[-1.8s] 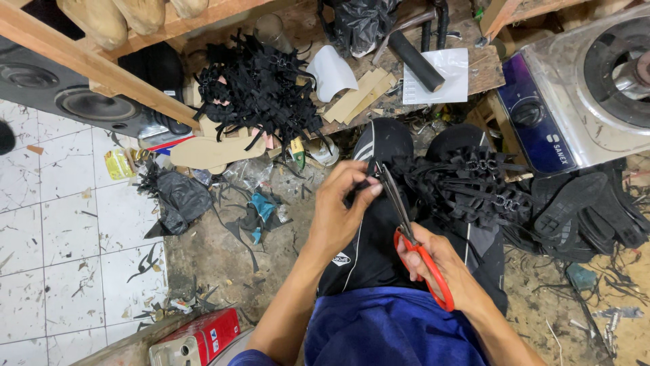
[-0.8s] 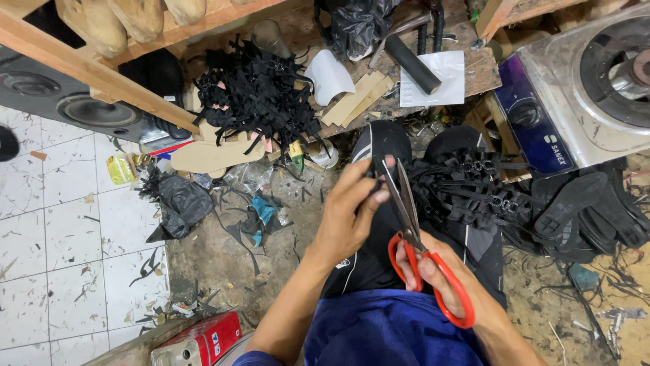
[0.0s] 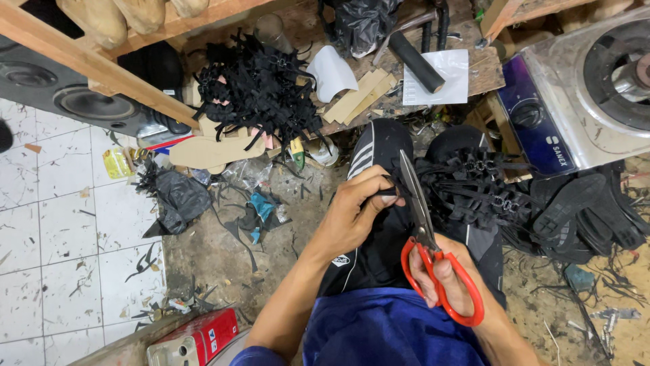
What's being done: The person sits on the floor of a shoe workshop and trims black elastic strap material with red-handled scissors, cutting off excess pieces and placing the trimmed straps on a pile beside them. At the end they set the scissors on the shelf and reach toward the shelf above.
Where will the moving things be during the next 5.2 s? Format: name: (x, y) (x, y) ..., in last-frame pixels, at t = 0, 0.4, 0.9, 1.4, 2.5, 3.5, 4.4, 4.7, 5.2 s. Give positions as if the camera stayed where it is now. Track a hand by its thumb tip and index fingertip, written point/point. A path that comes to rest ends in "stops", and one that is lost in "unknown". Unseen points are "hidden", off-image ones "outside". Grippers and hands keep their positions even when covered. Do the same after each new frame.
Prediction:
red-handled scissors: (428, 242) (456, 243) (426, 253) (424, 248) (478, 237) (412, 213) (471, 197) (617, 212) (592, 161)
bunch of black buckled straps: (465, 189) (460, 190) (459, 189) (459, 187) (461, 188) (461, 188) (447, 185) (451, 190) (436, 231)
left hand: (392, 195)/(394, 196) (388, 184)/(393, 186) (389, 195)/(389, 201) (391, 208)/(375, 219) (231, 53)/(210, 43) (413, 199)/(431, 201) (394, 185)/(392, 174) (400, 191)/(400, 180) (390, 186)/(398, 167)
right hand: (450, 263)/(414, 260) (484, 270)/(434, 257) (430, 275)/(414, 266) (411, 271)/(414, 242) (475, 248)/(458, 247) (457, 248)/(470, 230) (452, 209)/(475, 199) (545, 207)/(581, 205) (530, 190)/(561, 181)

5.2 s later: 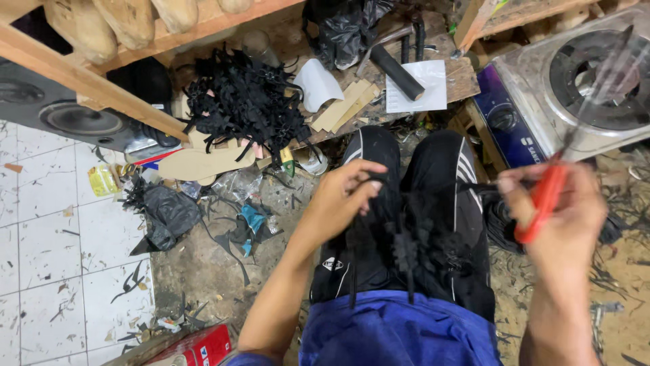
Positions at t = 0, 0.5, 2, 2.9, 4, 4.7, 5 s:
red-handled scissors: (561, 158) (398, 258) (391, 239) (451, 233) (393, 242) (397, 253) (396, 245)
bunch of black buckled straps: (421, 229) (414, 219) (414, 216) (400, 218) (404, 211) stops
left hand: (377, 189)/(384, 171) (344, 188)/(349, 185) (360, 211)/(359, 204) (359, 179)/(356, 174) (356, 201)/(356, 196) (354, 194)/(357, 188) (361, 201)/(364, 193)
right hand: (507, 187)/(534, 177) (410, 258)/(397, 286) (404, 243)/(383, 261) (464, 243)/(432, 253) (406, 245)/(387, 265) (416, 258)/(392, 279) (419, 250)/(391, 273)

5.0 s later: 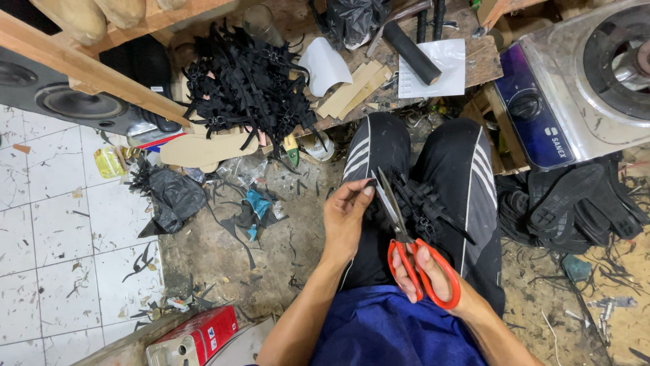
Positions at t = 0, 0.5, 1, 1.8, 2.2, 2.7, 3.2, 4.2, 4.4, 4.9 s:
red-handled scissors: (404, 240) (431, 223) (462, 222) (403, 240) (395, 225) (422, 222) (408, 241) (415, 232) (414, 232) (426, 223)
bunch of black buckled straps: (418, 205) (408, 200) (408, 200) (398, 190) (402, 193) (392, 190) (397, 186) (404, 200) stops
black strap piece: (376, 193) (330, 192) hidden hidden hidden hidden hidden hidden hidden hidden
black strap piece: hidden hidden hidden hidden hidden (366, 186) (352, 189) (369, 198) (368, 200) (345, 192)
left hand: (369, 191)/(371, 183) (309, 156)/(307, 147) (316, 117)/(313, 102) (345, 169)/(352, 161) (356, 185)/(362, 186) (391, 199)/(368, 178) (374, 185)/(365, 179) (388, 195)/(381, 191) (389, 195)/(383, 195) (367, 186)/(367, 186)
right hand: (428, 246)/(397, 268) (458, 244)/(416, 251) (480, 241)/(441, 246) (417, 249)/(398, 267) (407, 231)/(388, 249) (436, 233)/(411, 248) (414, 253)/(402, 261) (440, 249)/(399, 249) (444, 251)/(399, 254) (452, 245)/(410, 243)

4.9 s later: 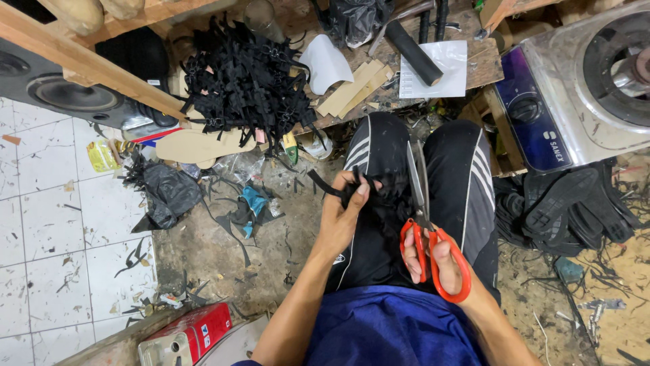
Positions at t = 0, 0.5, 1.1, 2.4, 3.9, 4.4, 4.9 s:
red-handled scissors: (425, 224) (410, 248) (416, 238) (486, 227) (501, 206) (501, 193) (497, 188)
black strap piece: (343, 191) (350, 194) (367, 202) hidden hidden hidden hidden
left hand: (366, 186)/(366, 186) (375, 188)/(368, 167) (391, 199)/(384, 196) (309, 117)/(309, 104) (393, 212)/(368, 176) (393, 207)/(369, 167) (392, 207)/(365, 168)
right hand: (450, 247)/(407, 243) (422, 262)/(404, 270) (429, 257)/(407, 258) (496, 241)/(454, 240) (512, 206)/(480, 217) (523, 196)/(489, 211) (517, 194)/(486, 209)

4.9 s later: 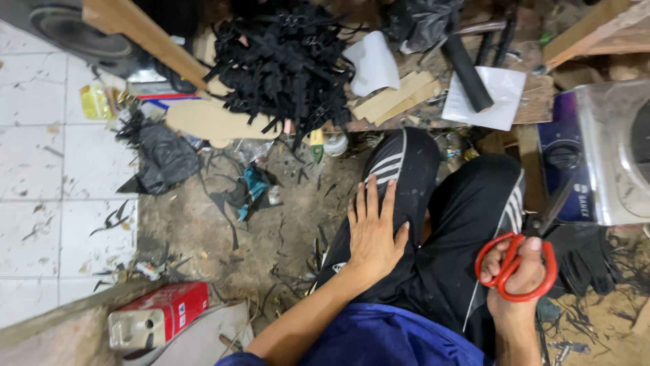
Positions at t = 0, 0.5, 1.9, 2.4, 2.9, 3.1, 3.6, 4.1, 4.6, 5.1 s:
red-handled scissors: (533, 236) (539, 114) (530, 61) stops
black plastic bag: (418, 22) (418, 22) (418, 22) (418, 22) (418, 22) (418, 22) (418, 22) outside outside (420, 5)
left hand: (407, 225)/(389, 180) (411, 217)/(395, 172) (411, 193)/(391, 147) (408, 183)/(399, 147) (403, 183)/(398, 155) (398, 181)/(394, 157) (402, 87)/(398, 50) (389, 5)/outside (431, 26)/(444, 25) (399, 40)/(371, 14)
right hand: (540, 239)/(502, 246) (526, 143)/(539, 130) (452, 212)/(495, 179) (444, 252)/(482, 222) (441, 256)/(475, 226) (440, 255)/(474, 226) (437, 249)/(471, 223) (444, 253)/(480, 228) (441, 252)/(476, 228) (456, 103)/(484, 67)

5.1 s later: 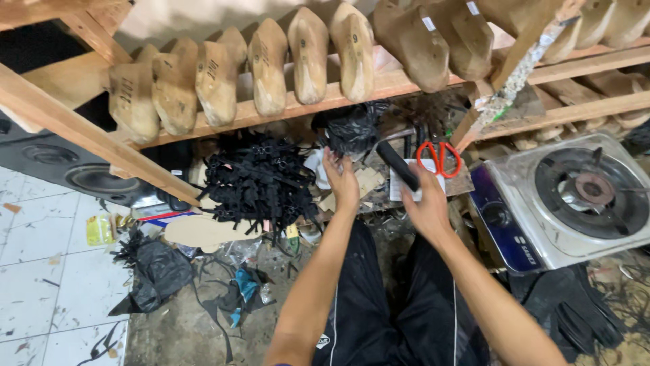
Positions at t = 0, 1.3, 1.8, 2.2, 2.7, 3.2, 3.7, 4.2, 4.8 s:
black plastic bag: (350, 129) (376, 158) (379, 156) (387, 153) (439, 152) (473, 151) (544, 180) hidden hidden
white plastic glue container: (345, 161) (371, 193) (371, 187) (373, 178) (367, 169) (380, 177) (383, 163) stops
left hand: (347, 149)/(323, 135) (383, 199)/(357, 178) (378, 194)/(363, 163) (371, 180)/(361, 161) (359, 176)/(360, 178) (369, 184)/(370, 185) (369, 178)/(359, 166) (353, 281)/(351, 262) (306, 159)/(296, 138)
right hand: (399, 187)/(411, 160) (412, 165)/(403, 174) (393, 177)/(410, 147) (403, 148)/(400, 139) (477, 142)/(473, 127) (496, 181)/(514, 165) (601, 227)/(615, 225) (505, 346)/(502, 325) (446, 295)/(452, 278)

